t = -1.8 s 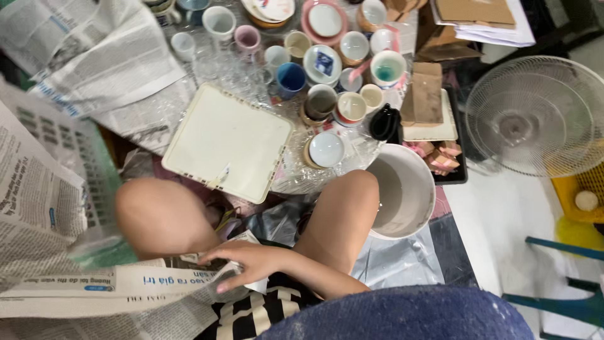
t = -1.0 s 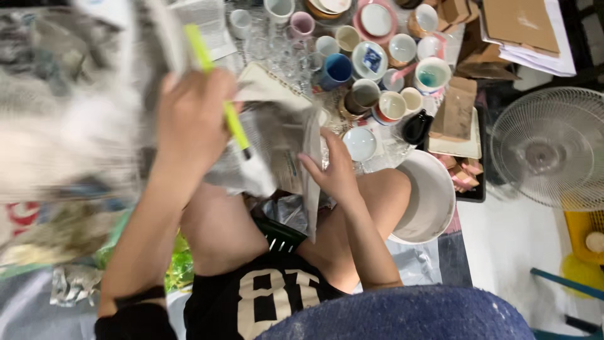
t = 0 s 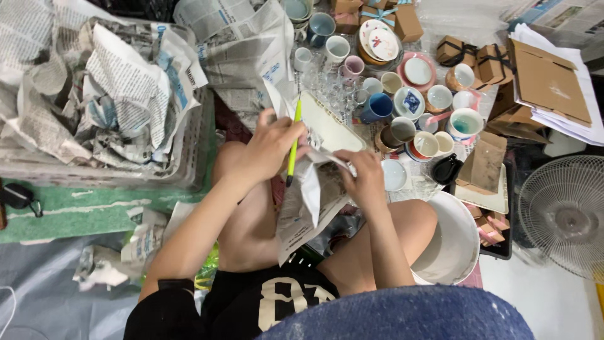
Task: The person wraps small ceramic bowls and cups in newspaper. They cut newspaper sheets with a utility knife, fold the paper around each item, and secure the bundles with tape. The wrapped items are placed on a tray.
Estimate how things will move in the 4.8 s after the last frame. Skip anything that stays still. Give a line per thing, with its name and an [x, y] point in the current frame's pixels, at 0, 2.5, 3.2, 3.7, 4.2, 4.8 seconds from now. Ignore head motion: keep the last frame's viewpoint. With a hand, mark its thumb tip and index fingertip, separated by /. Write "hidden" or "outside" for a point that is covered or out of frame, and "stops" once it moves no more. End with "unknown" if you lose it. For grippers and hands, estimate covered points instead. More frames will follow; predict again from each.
yellow-green utility knife: [294, 142] hidden hidden [288, 181] [317, 166] [309, 160]
newspaper sheet with blue headline: [311, 194] hidden hidden [286, 129] [316, 153] [323, 146]
white plastic bucket: [442, 238] [425, 235] [428, 236] [456, 239] stops
right hand: [340, 168]/[339, 157] [425, 277]/[442, 282] [439, 273]/[459, 275] [387, 204]/[423, 175] [336, 184]/[336, 182] [332, 169]/[335, 165]

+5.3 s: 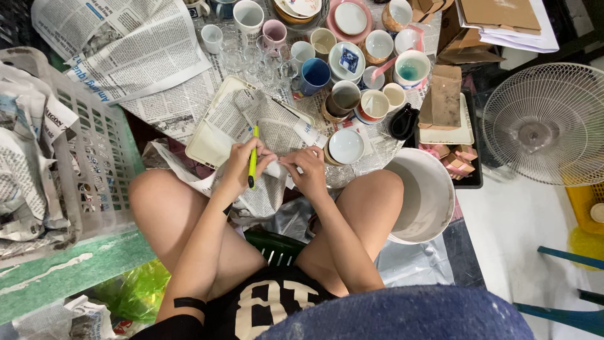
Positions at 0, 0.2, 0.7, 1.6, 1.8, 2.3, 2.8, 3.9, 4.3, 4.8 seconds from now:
yellow-green utility knife: [253, 157] [248, 153] [239, 157] [164, 110] [146, 99] [66, 77] hidden [62, 10] [249, 119] [207, 96]
newspaper sheet with blue headline: [264, 142] [266, 142] [271, 141] [317, 148] [336, 140] [366, 138] [366, 154] [328, 150] [326, 142] [302, 141]
newspaper sheet with large photo: hidden hidden hidden [228, 162] [222, 160] [199, 126] [107, 35] [149, 61] [142, 47] [142, 47]
left hand: [276, 157]/[259, 154] [272, 160]/[252, 152] [258, 170]/[243, 153] [179, 114]/[168, 107] [178, 108]/[151, 98] [109, 86]/[84, 79] [9, 32]/outside [55, 7]/outside [242, 128]/[247, 118] [238, 115]/[225, 88]
right hand: [283, 164]/[284, 161] [286, 161]/[289, 159] [304, 165]/[298, 156] [356, 120]/[361, 115] [390, 115]/[399, 111] [442, 121]/[446, 116] [455, 136]/[456, 131] [406, 140]/[404, 134] [403, 137]/[403, 130] [378, 136]/[384, 128]

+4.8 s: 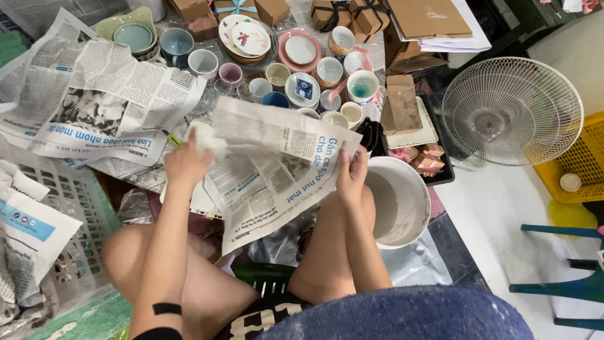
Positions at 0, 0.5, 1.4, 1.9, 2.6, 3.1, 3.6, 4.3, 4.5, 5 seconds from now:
yellow-green utility knife: [176, 142] hidden hidden [200, 162] [234, 165] [259, 168] [253, 164] [223, 180] [227, 177] [221, 168]
newspaper sheet with blue headline: [274, 170] [245, 149] [215, 137] [88, 97] [118, 115] [90, 117] [163, 198] [182, 189] [194, 185] [204, 188]
small white bowl: [317, 178] [317, 178] [257, 190] [280, 161] [266, 162] stops
left hand: [210, 154]/[193, 132] [186, 137]/[183, 138] [162, 135]/[156, 138] [55, 155]/[53, 153] [99, 176]/[84, 180] [123, 175]/[122, 172] [217, 224]/[221, 220] [223, 211]/[224, 204] [205, 195]/[203, 174] [244, 209]/[238, 188]
right hand: [344, 154]/[348, 145] [330, 143]/[333, 141] [275, 185]/[276, 182] [298, 164]/[303, 160] [208, 168]/[209, 160] [261, 184]/[256, 190] [254, 178]/[259, 173] [225, 189]/[225, 179] [228, 190]/[226, 179] [226, 176]/[230, 166]

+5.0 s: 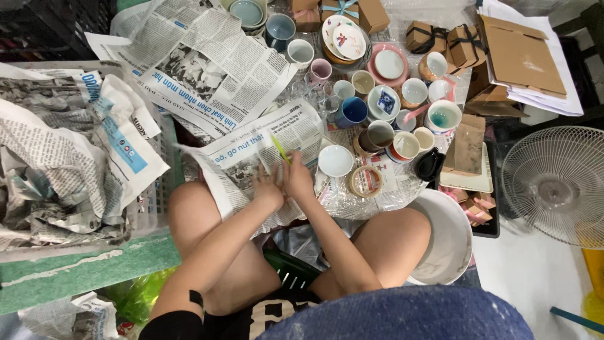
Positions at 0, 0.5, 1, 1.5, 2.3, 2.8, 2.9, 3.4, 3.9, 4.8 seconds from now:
yellow-green utility knife: [281, 151] [268, 136] [272, 136] [274, 141] [264, 152] [267, 142] [267, 145] [267, 145] [267, 145] [270, 162]
left hand: [285, 196]/[284, 174] [258, 162]/[262, 146] [267, 186]/[272, 155] [262, 169]/[264, 150] [258, 157]/[257, 141] [262, 167]/[255, 134] [263, 163]/[256, 132] [262, 162]/[254, 131] [267, 163]/[256, 130] [250, 152]/[255, 131]
right hand: [283, 160]/[289, 152] [273, 149]/[275, 137] [273, 149]/[276, 136] [278, 154]/[281, 140] [265, 170]/[267, 154] [271, 165]/[272, 145] [269, 165]/[271, 149] [271, 167]/[272, 149] [274, 163]/[272, 149] [275, 185]/[274, 164]

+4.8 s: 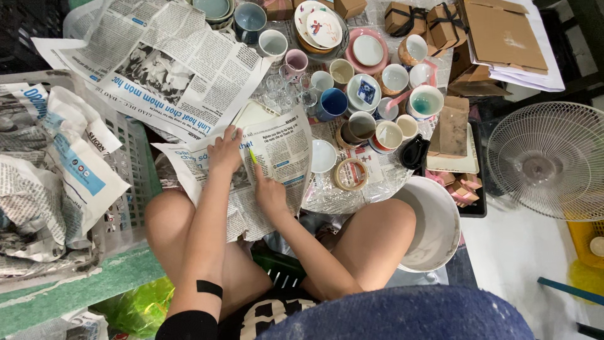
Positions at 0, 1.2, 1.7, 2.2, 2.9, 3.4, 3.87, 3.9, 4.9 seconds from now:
yellow-green utility knife: [255, 161] [276, 190] [279, 186] [268, 184] [269, 193] [282, 220] [296, 234] [298, 236] [319, 189]
left hand: [234, 152]/[238, 130] [258, 170]/[238, 129] [255, 178]/[240, 130] [254, 166]/[241, 129] [252, 164]/[241, 129] [252, 164]/[240, 129] [252, 164]/[240, 129] [252, 164]/[240, 129] [319, 191]/[329, 193]
right hand: [262, 184]/[260, 163] [279, 208]/[283, 193] [284, 203]/[286, 192] [277, 203]/[271, 180] [277, 222]/[275, 194] [296, 246]/[288, 219] [309, 262]/[301, 235] [310, 266]/[303, 237] [324, 195]/[314, 213]

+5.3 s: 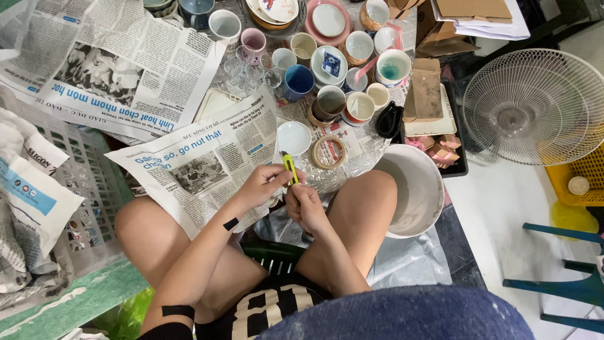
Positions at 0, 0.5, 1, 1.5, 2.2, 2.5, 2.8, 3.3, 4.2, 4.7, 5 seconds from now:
yellow-green utility knife: [291, 172] [268, 156] [275, 163] [279, 165] [282, 171] [283, 171] [281, 171] [292, 175] [310, 170] [303, 175] [300, 174]
left hand: [290, 173]/[301, 178] [258, 142]/[270, 146] [264, 144]/[276, 150] [269, 146]/[282, 154] [287, 166]/[292, 169] [288, 167]/[296, 168] [287, 165]/[297, 160] [286, 179]/[302, 175] [294, 182]/[292, 175] [297, 184]/[289, 186] [295, 181]/[286, 190]
right hand: [297, 185]/[298, 204] [296, 185]/[284, 174] [293, 189]/[290, 188] [289, 191]/[288, 189] [296, 182]/[294, 177] [301, 176]/[300, 172] [298, 174]/[299, 168] [309, 165]/[305, 160] [332, 163]/[334, 153] [330, 168]/[332, 168] [324, 169]/[326, 171]

